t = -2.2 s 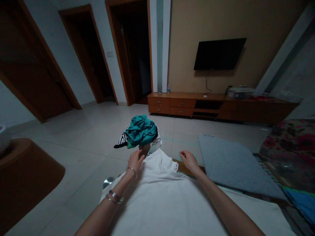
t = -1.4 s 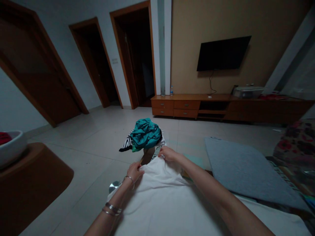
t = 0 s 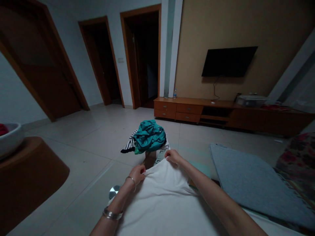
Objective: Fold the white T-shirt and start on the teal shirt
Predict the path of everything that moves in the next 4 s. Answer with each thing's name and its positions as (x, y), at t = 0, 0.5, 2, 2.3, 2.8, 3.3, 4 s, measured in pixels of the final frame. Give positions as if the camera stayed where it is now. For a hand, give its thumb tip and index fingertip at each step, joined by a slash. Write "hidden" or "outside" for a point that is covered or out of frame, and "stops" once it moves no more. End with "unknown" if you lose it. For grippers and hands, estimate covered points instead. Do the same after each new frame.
white T-shirt: (165, 206) (164, 204) (204, 215) (204, 216) (206, 233) outside outside
left hand: (142, 176)/(144, 175) (146, 172)/(144, 174) (166, 156)/(165, 154) (167, 153)/(164, 150) (142, 173)/(137, 171) (138, 183)/(134, 186) (154, 194)/(155, 179)
right hand: (168, 160)/(165, 158) (167, 156)/(166, 155) (186, 163)/(183, 160) (188, 160)/(186, 157) (196, 184)/(198, 182) (203, 195)/(203, 188) (228, 232)/(219, 216)

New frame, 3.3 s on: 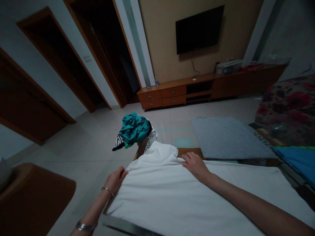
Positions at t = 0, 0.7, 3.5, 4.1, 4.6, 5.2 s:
left hand: (128, 172)/(125, 175) (144, 175)/(144, 164) (139, 176)/(142, 173) (171, 181)/(175, 180) (133, 162)/(137, 157) (131, 159)/(133, 159)
right hand: (183, 163)/(182, 158) (201, 182)/(195, 174) (182, 155)/(178, 156) (179, 166)/(177, 166) (180, 162)/(179, 162) (180, 162)/(177, 161)

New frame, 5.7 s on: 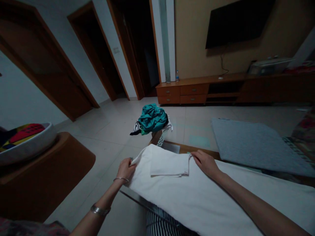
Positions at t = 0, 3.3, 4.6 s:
white T-shirt: (202, 193) outside (162, 172)
left hand: (134, 164)/(132, 165) (311, 128)/outside (143, 142)/(144, 140)

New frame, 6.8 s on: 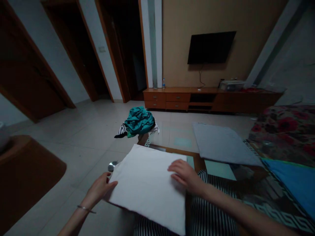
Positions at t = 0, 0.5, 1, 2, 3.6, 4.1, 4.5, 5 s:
white T-shirt: (150, 184) (148, 184) (148, 184) (243, 115) (213, 140) (219, 139) (224, 136) (225, 137)
left hand: (115, 180)/(111, 175) (119, 172)/(115, 169) (118, 181)/(116, 172) (216, 83)/(210, 77) unknown
right hand: (172, 177)/(168, 172) (142, 156)/(145, 149) (139, 151)/(136, 150) (304, 91)/(296, 81) (226, 122)/(226, 119) (237, 127)/(236, 124) (262, 158)/(257, 153) (260, 154)/(258, 150)

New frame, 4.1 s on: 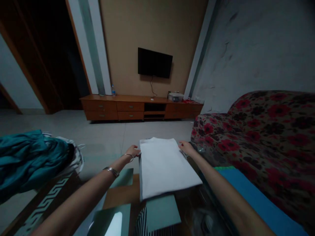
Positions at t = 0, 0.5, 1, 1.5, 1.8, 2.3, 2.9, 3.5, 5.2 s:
white T-shirt: (165, 165) (166, 168) (166, 169) (165, 174) (165, 174) (165, 174) (166, 179) (165, 186) hidden
teal printed shirt: (31, 159) (31, 159) (31, 159) (31, 159) (31, 159) (31, 159) (31, 159) (31, 159) outside
left hand: (139, 150)/(138, 148) (145, 202)/(147, 201) (144, 207)/(149, 208) outside outside (131, 225)/(135, 215) (145, 218)/(146, 208) (139, 213)/(138, 216) unknown
right hand: (179, 146)/(179, 142) (202, 184)/(197, 177) (200, 179)/(197, 173) unknown

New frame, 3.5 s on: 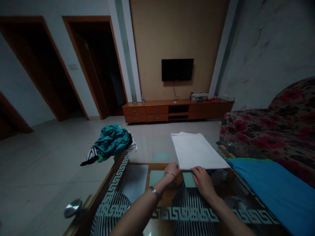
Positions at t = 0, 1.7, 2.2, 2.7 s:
white T-shirt: (197, 151) (196, 170) stops
teal printed shirt: (113, 141) (127, 207) (159, 80) hidden
left hand: (179, 169)/(178, 171) (105, 162)/(102, 164) outside unknown
right hand: (195, 176)/(190, 170) outside (236, 25)/(214, 38) (195, 214)/(181, 200)

